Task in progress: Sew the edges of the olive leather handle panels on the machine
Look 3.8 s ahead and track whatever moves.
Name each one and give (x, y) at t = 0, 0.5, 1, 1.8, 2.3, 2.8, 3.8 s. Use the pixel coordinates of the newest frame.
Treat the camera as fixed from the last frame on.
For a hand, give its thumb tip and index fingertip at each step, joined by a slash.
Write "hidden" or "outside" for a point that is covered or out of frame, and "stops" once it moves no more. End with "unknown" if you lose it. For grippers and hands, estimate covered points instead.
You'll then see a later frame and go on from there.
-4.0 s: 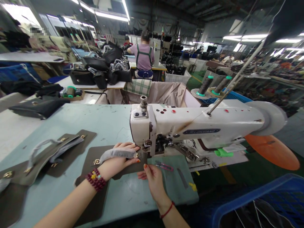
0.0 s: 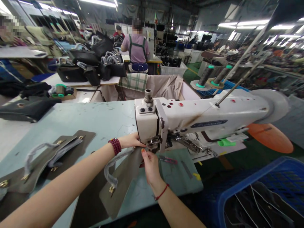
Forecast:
olive leather panel with wrapped handle: (122, 177) (149, 188) (144, 183) (142, 181) (141, 182) (143, 181) (148, 186)
right hand: (143, 151)/(141, 160) (148, 151)/(150, 161) (153, 165)/(148, 169) (155, 167)/(150, 165) (155, 166)/(151, 164) (157, 167)/(152, 166) (154, 170)/(154, 181)

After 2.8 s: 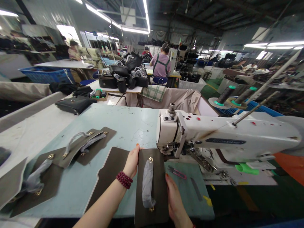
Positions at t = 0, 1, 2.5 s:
olive leather panel with wrapped handle: (151, 185) (156, 191) (155, 171)
left hand: (140, 145)/(146, 150) (157, 166)/(160, 168) (159, 150)/(159, 145)
right hand: (166, 175)/(161, 174) (163, 176)/(162, 189) (162, 158)/(159, 167)

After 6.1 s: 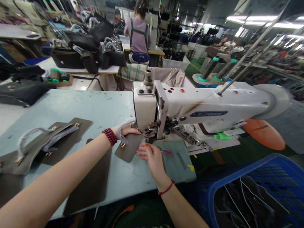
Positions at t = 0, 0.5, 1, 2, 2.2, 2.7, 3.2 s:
olive leather panel with wrapped handle: hidden (135, 143) (138, 145) (139, 141) (139, 141) (139, 143) (140, 146)
right hand: (146, 143)/(141, 145) (148, 141)/(143, 146) (144, 143)/(143, 150) (146, 141)/(144, 148) (146, 141)/(144, 148) (148, 142)/(146, 148) (151, 139)/(151, 144)

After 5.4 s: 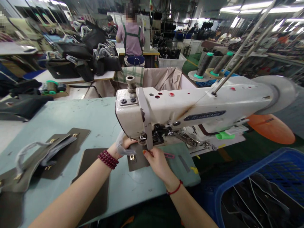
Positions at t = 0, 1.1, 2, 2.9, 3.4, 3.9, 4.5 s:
olive leather panel with wrapped handle: (138, 147) (131, 146) (131, 146) (131, 146) (126, 142) (120, 143) (122, 149)
left hand: (141, 140)/(139, 129) (140, 161)/(141, 170) (140, 161)/(141, 171) (139, 148)/(139, 155) (138, 144)/(137, 153) (139, 146)/(137, 144) (118, 165)/(116, 155)
right hand: (144, 151)/(145, 158) (144, 160)/(145, 168) (145, 157)/(146, 166) (144, 146)/(143, 154) (146, 154)/(145, 162) (146, 159)/(146, 167) (147, 150)/(144, 158)

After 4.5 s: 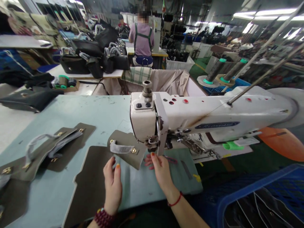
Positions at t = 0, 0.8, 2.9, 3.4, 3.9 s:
olive leather panel with wrapped handle: (126, 148) (116, 161) (122, 149) (126, 143) (121, 150)
left hand: (122, 165)/(120, 155) (141, 159)/(142, 147) (142, 141)/(138, 138) (136, 154)/(135, 148) (140, 142)/(142, 152)
right hand: (152, 152)/(148, 161) (148, 148)/(147, 158) (149, 147)/(144, 156) (148, 145)/(143, 153) (147, 149)/(143, 154)

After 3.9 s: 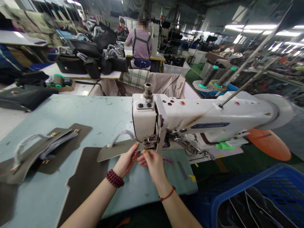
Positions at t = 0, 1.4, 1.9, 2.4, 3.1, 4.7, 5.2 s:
olive leather panel with wrapped handle: (118, 150) (112, 168) (118, 171) (125, 175) (130, 187) hidden (126, 173)
right hand: (144, 149)/(141, 154) (145, 162)/(141, 167) (149, 155)/(146, 160) (140, 149)/(142, 160) (143, 150)/(146, 160) (277, 136)/(273, 125) unknown

